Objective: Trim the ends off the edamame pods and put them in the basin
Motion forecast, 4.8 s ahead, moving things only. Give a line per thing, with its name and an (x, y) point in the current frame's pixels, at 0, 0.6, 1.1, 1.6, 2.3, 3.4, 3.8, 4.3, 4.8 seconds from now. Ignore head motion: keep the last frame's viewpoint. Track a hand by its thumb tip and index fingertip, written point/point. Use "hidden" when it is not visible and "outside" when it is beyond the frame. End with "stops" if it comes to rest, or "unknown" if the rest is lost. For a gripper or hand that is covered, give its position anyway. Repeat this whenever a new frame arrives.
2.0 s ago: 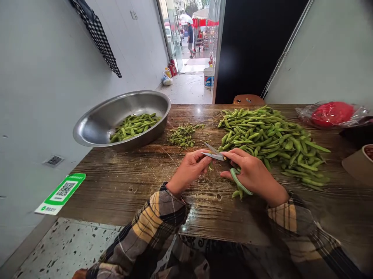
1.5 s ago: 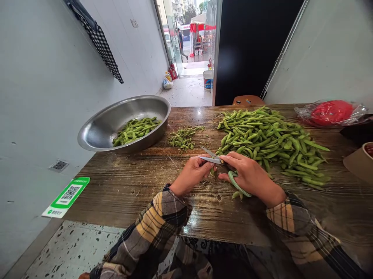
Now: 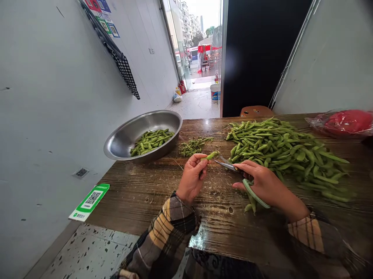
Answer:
scissors with mint green handles: (238, 170) (237, 171) (245, 166) (243, 169) (234, 169) (237, 177) (237, 168) (236, 169) (236, 171)
green edamame pod: (212, 156) (214, 166) (201, 167) hidden hidden hidden hidden hidden hidden
green edamame pod: hidden hidden (218, 172) (218, 173) (220, 170) (220, 168) stops
left hand: (209, 161)/(206, 158) (223, 168)/(218, 167) (206, 158)/(203, 163) (218, 175)/(217, 176) (224, 169)/(224, 167) (224, 174)/(223, 175) (215, 164)/(213, 163) (218, 166)/(216, 166) (218, 166)/(215, 166)
right hand: (234, 183)/(231, 168) (232, 184)/(230, 168) (236, 174)/(235, 161) (235, 175)/(234, 161) (230, 186)/(228, 165) (236, 189)/(230, 177) (235, 182)/(232, 165) (230, 184)/(228, 165) (232, 180)/(230, 165)

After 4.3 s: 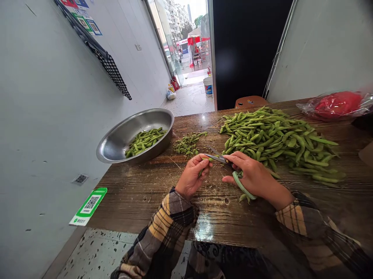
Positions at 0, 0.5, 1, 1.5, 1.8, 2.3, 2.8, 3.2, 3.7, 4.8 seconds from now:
scissors with mint green handles: (228, 162) (229, 163) (244, 149) (243, 148) (243, 147) (242, 150) (231, 161) (229, 163) (233, 156) (243, 150)
green edamame pod: (208, 160) (211, 161) (224, 175) hidden hidden hidden hidden hidden hidden hidden
green edamame pod: hidden hidden hidden hidden (247, 191) (230, 166) (214, 159) (216, 161) (206, 154) (202, 164)
left hand: (210, 161)/(209, 160) (210, 161)/(208, 161) (237, 180)/(235, 178) (217, 163)/(219, 162) (241, 187)/(248, 185) (233, 171)/(232, 170) (220, 160)/(219, 159) (223, 164)/(223, 163) (205, 153)/(203, 153) (208, 152)/(204, 157)
right hand: (224, 177)/(220, 158) (225, 173)/(222, 159) (236, 156)/(237, 144) (235, 156)/(236, 144) (235, 156)/(236, 143) (235, 158)/(235, 146) (229, 175)/(226, 159) (227, 176)/(225, 163) (230, 168)/(228, 153) (234, 159)/(235, 147)

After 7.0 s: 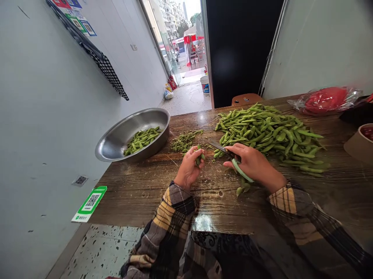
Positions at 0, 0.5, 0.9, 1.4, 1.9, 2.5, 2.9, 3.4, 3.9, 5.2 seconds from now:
scissors with mint green handles: (228, 153) (222, 156) (223, 157) (233, 148) (237, 144) (228, 150) (226, 156) (227, 152) (224, 154) (242, 142)
green edamame pod: hidden hidden hidden (219, 154) (219, 152) (211, 149) (211, 153) (202, 148) (202, 151) hidden
left hand: (205, 150)/(200, 150) (205, 150)/(202, 149) (206, 152)/(203, 150) (202, 147)/(200, 152) (216, 156)/(215, 156) (213, 154)/(209, 155) (216, 155)/(215, 157) (206, 149)/(204, 148) (211, 151)/(208, 151) (191, 136)/(191, 134)
right hand: (225, 163)/(223, 150) (220, 169)/(217, 153) (219, 167)/(218, 154) (226, 156)/(226, 144) (230, 150)/(230, 139) (225, 163)/(223, 147) (223, 166)/(221, 155) (223, 165)/(221, 149) (221, 166)/(219, 152) (233, 145)/(234, 135)

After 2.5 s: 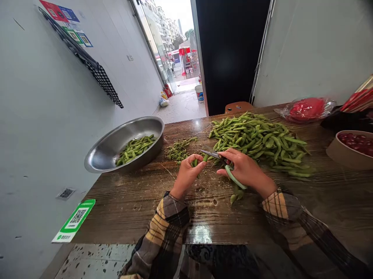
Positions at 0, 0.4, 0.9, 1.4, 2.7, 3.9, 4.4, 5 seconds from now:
scissors with mint green handles: (222, 158) (220, 164) (221, 160) (218, 163) (234, 150) (223, 159) (218, 166) (220, 166)
green edamame pod: (205, 158) (205, 162) (196, 157) (196, 160) hidden hidden hidden hidden
left hand: (207, 162)/(203, 164) (210, 164)/(209, 165) (200, 158)/(199, 157) (205, 160)/(202, 160) (186, 145)/(185, 142) (205, 162)/(205, 162) (210, 168)/(207, 165) (208, 166)/(209, 167)
right hand: (219, 171)/(217, 155) (217, 174)/(215, 163) (217, 174)/(215, 157) (216, 175)/(213, 160) (226, 153)/(227, 144) (219, 168)/(218, 155) (216, 178)/(212, 163) (218, 175)/(215, 163)

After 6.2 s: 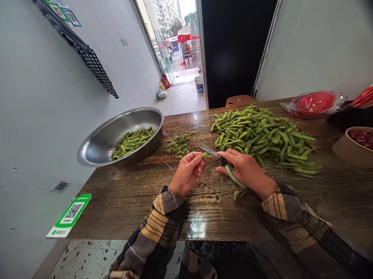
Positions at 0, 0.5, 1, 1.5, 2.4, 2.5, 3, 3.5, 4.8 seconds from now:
scissors with mint green handles: (221, 159) (237, 144) (239, 143) (231, 153) (224, 158) (224, 157) (227, 153) (224, 155) (237, 146)
green edamame pod: hidden hidden (228, 165) (207, 154) (214, 154) (214, 154) (205, 149) (204, 151) hidden
left hand: (204, 156)/(203, 157) (221, 166)/(221, 166) (232, 168)/(233, 167) (213, 154)/(213, 153) (217, 157)/(217, 156) (217, 157)/(216, 157) (206, 151)/(203, 150) (210, 153)/(206, 153) (230, 168)/(232, 167)
right hand: (219, 168)/(217, 156) (230, 150)/(231, 138) (231, 149)/(232, 138) (224, 161)/(223, 148) (222, 172)/(219, 157) (222, 171)/(220, 158) (223, 167)/(221, 150) (221, 170)/(219, 151) (229, 153)/(229, 140)

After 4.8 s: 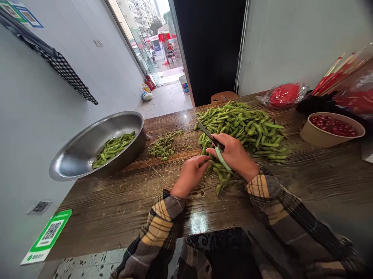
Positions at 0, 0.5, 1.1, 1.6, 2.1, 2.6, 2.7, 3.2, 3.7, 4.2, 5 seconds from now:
scissors with mint green handles: (215, 143) (214, 144) (210, 149) (206, 154) (207, 155) (207, 153) (208, 153) (208, 150) (207, 152) (211, 148) (209, 149)
green edamame pod: hidden (206, 165) (185, 148) (191, 151) (194, 154) (191, 153) (193, 153) (183, 149) (186, 150) (182, 154) hidden
left hand: (211, 164)/(213, 162) (205, 163)/(202, 165) (189, 152)/(193, 148) (195, 154)/(192, 155) (196, 154)/(196, 157) (197, 155)/(195, 157) (197, 155)/(194, 157) (184, 150)/(182, 149) (189, 152)/(188, 153) (183, 150)/(181, 153) (205, 170)/(209, 168)
right hand: (207, 149)/(207, 138) (207, 150)/(207, 139) (205, 160)/(203, 147) (204, 167)/(200, 151) (205, 166)/(202, 153) (207, 166)/(204, 154) (207, 166)/(204, 155) (205, 164)/(202, 148) (203, 164)/(201, 149) (206, 157)/(204, 145) (205, 156)/(203, 144)

